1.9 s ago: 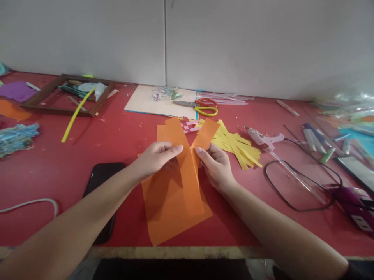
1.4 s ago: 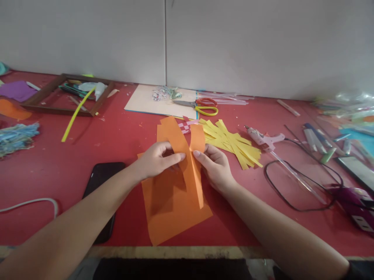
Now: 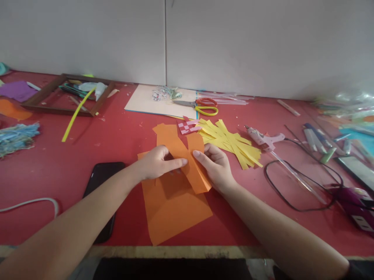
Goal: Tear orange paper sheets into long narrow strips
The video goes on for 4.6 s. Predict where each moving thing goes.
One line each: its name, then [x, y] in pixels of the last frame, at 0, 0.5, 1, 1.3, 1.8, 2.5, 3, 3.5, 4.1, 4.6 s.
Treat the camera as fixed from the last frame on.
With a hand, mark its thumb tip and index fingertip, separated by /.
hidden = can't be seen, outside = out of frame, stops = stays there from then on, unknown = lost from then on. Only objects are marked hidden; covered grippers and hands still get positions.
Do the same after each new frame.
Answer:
orange paper strip: [198, 156] [197, 151] [197, 148] [197, 148] [200, 146] [196, 145] [200, 143] [200, 141] [211, 134] [189, 160]
orange paper strip: [179, 153] [178, 148] [182, 150] [181, 149] [179, 147] [177, 147] [176, 146] [174, 149] [175, 154] [174, 157]
left hand: [189, 162]/[187, 160] [187, 152]/[182, 156] [192, 165]/[189, 153] [190, 162]/[189, 151] [189, 159]/[187, 151] [189, 160]/[186, 158] [188, 158]/[186, 158] [191, 170]/[186, 179] [186, 168]/[180, 201] [179, 138]/[180, 142]
right hand: [195, 152]/[200, 158] [198, 148]/[200, 151] [194, 152]/[194, 154] [192, 153]/[193, 155] [195, 151]/[193, 150] [191, 156]/[189, 157] [195, 152]/[191, 151] [194, 151]/[195, 157] [212, 140]/[205, 145] [196, 168]/[198, 181]

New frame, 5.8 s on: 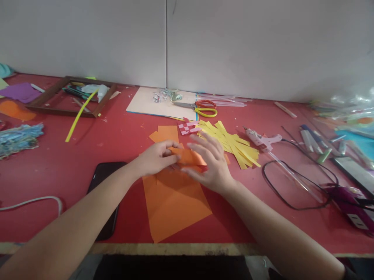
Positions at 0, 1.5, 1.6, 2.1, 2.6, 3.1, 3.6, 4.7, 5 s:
orange paper strip: [190, 157] [202, 145] [212, 144] [228, 154] [229, 152] [227, 153] [223, 149] [215, 145] [211, 142]
left hand: [186, 157]/[181, 152] [182, 149]/[179, 148] [183, 149]/[179, 144] [190, 157]/[183, 149] [189, 157]/[184, 146] [188, 161]/[185, 157] [183, 153]/[175, 148] [188, 160]/[177, 162] [188, 159]/[178, 163]
right hand: [186, 165]/[187, 147] [190, 164]/[188, 166] [187, 163]/[186, 164] [190, 155]/[191, 160] [191, 153]/[191, 157] [189, 158]/[188, 162] [193, 150]/[195, 154] [191, 154]/[192, 161] [196, 149]/[200, 157]

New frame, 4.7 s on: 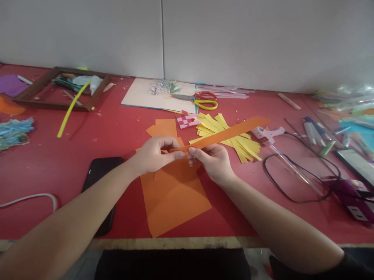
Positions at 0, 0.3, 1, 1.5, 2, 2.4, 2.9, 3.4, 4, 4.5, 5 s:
orange paper strip: [215, 138] [211, 135] [201, 138] [197, 141] [193, 146] [191, 151] [188, 154] [187, 155] [183, 159] [183, 163] [204, 180]
left hand: [186, 154]/[175, 156] [187, 154]/[176, 158] [187, 161]/[180, 166] [190, 157]/[183, 161] [187, 159]/[185, 156] [189, 167]/[194, 160] [189, 165]/[195, 156] [187, 166]/[196, 152] [185, 169]/[195, 151] [186, 171]/[196, 153] [190, 166]/[189, 159]
right hand: [190, 148]/[191, 156] [195, 143]/[199, 152] [194, 143]/[198, 153] [191, 147]/[196, 156] [196, 140]/[201, 150] [201, 137]/[206, 144] [199, 139]/[205, 151] [198, 139]/[202, 151] [198, 139]/[202, 146] [207, 130]/[209, 137] [201, 137]/[205, 146]

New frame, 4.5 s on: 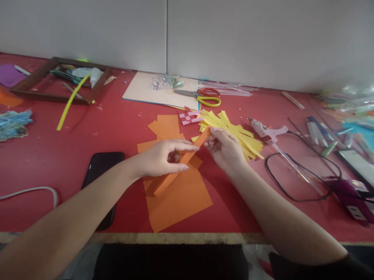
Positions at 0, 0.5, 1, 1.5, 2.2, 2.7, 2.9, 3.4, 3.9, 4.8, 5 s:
orange paper strip: [185, 159] [207, 177] [206, 180] [206, 182] [206, 184] [202, 172] [194, 158] [183, 143] [162, 123] [194, 177] [200, 184]
left hand: [189, 168]/[198, 150] [193, 163]/[192, 155] [192, 156]/[184, 158] [190, 153]/[183, 157] [194, 155]/[185, 155] [191, 141]/[182, 143] [181, 129]/[173, 133] [181, 127]/[172, 130] [169, 115]/[159, 122] [193, 154]/[185, 151] [190, 140]/[184, 143]
right hand: [211, 126]/[213, 133] [204, 134]/[208, 143] [191, 149]/[193, 151] [190, 150]/[192, 153] [189, 148]/[191, 151] [193, 147]/[194, 150] [192, 148]/[194, 151] [192, 151]/[194, 153] [193, 151]/[194, 152] [193, 149]/[198, 154] [194, 158]/[201, 162]

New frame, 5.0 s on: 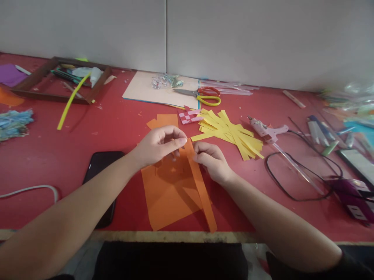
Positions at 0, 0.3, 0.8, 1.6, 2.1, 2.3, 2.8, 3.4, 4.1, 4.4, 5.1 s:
orange paper strip: [199, 183] [203, 171] [204, 183] [205, 184] [206, 182] [205, 177] [185, 150] [180, 141] [187, 159] [180, 168] [182, 178]
left hand: [189, 139]/[183, 142] [188, 146]/[182, 147] [191, 153]/[185, 153] [190, 152]/[184, 155] [189, 152]/[184, 154] [187, 149]/[181, 152] [167, 120]/[162, 124] [187, 135]/[178, 137] [191, 157]/[180, 148] [186, 178]/[184, 168] [191, 147]/[183, 146]
right hand: [193, 157]/[201, 161] [192, 153]/[191, 151] [190, 149]/[192, 151] [190, 149]/[192, 152] [190, 150]/[192, 152] [190, 150]/[193, 152] [190, 150]/[192, 152] [190, 149]/[192, 150] [204, 136]/[205, 141] [196, 142]/[190, 147] [192, 144]/[191, 148]

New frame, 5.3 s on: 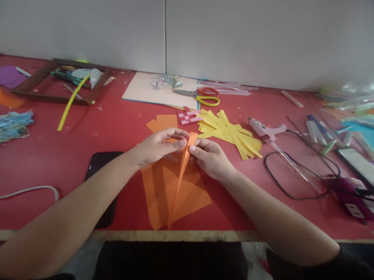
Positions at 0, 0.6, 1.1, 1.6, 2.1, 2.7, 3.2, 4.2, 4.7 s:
orange paper strip: [181, 177] [183, 173] [195, 175] [188, 187] [192, 189] [191, 188] [192, 189] [191, 191] [184, 184]
left hand: [189, 142]/[188, 139] [188, 142]/[187, 136] [185, 139]/[181, 133] [188, 149]/[183, 146] [187, 149]/[184, 152] [187, 147]/[184, 151] [187, 146]/[184, 149] [192, 145]/[182, 151] [192, 149]/[182, 153]
right hand: [188, 147]/[188, 149] [188, 147]/[193, 139] [188, 149]/[193, 138] [187, 146]/[191, 148] [186, 148]/[187, 150] [187, 147]/[188, 149] [189, 146]/[192, 150] [191, 143]/[195, 148] [192, 141]/[196, 147]

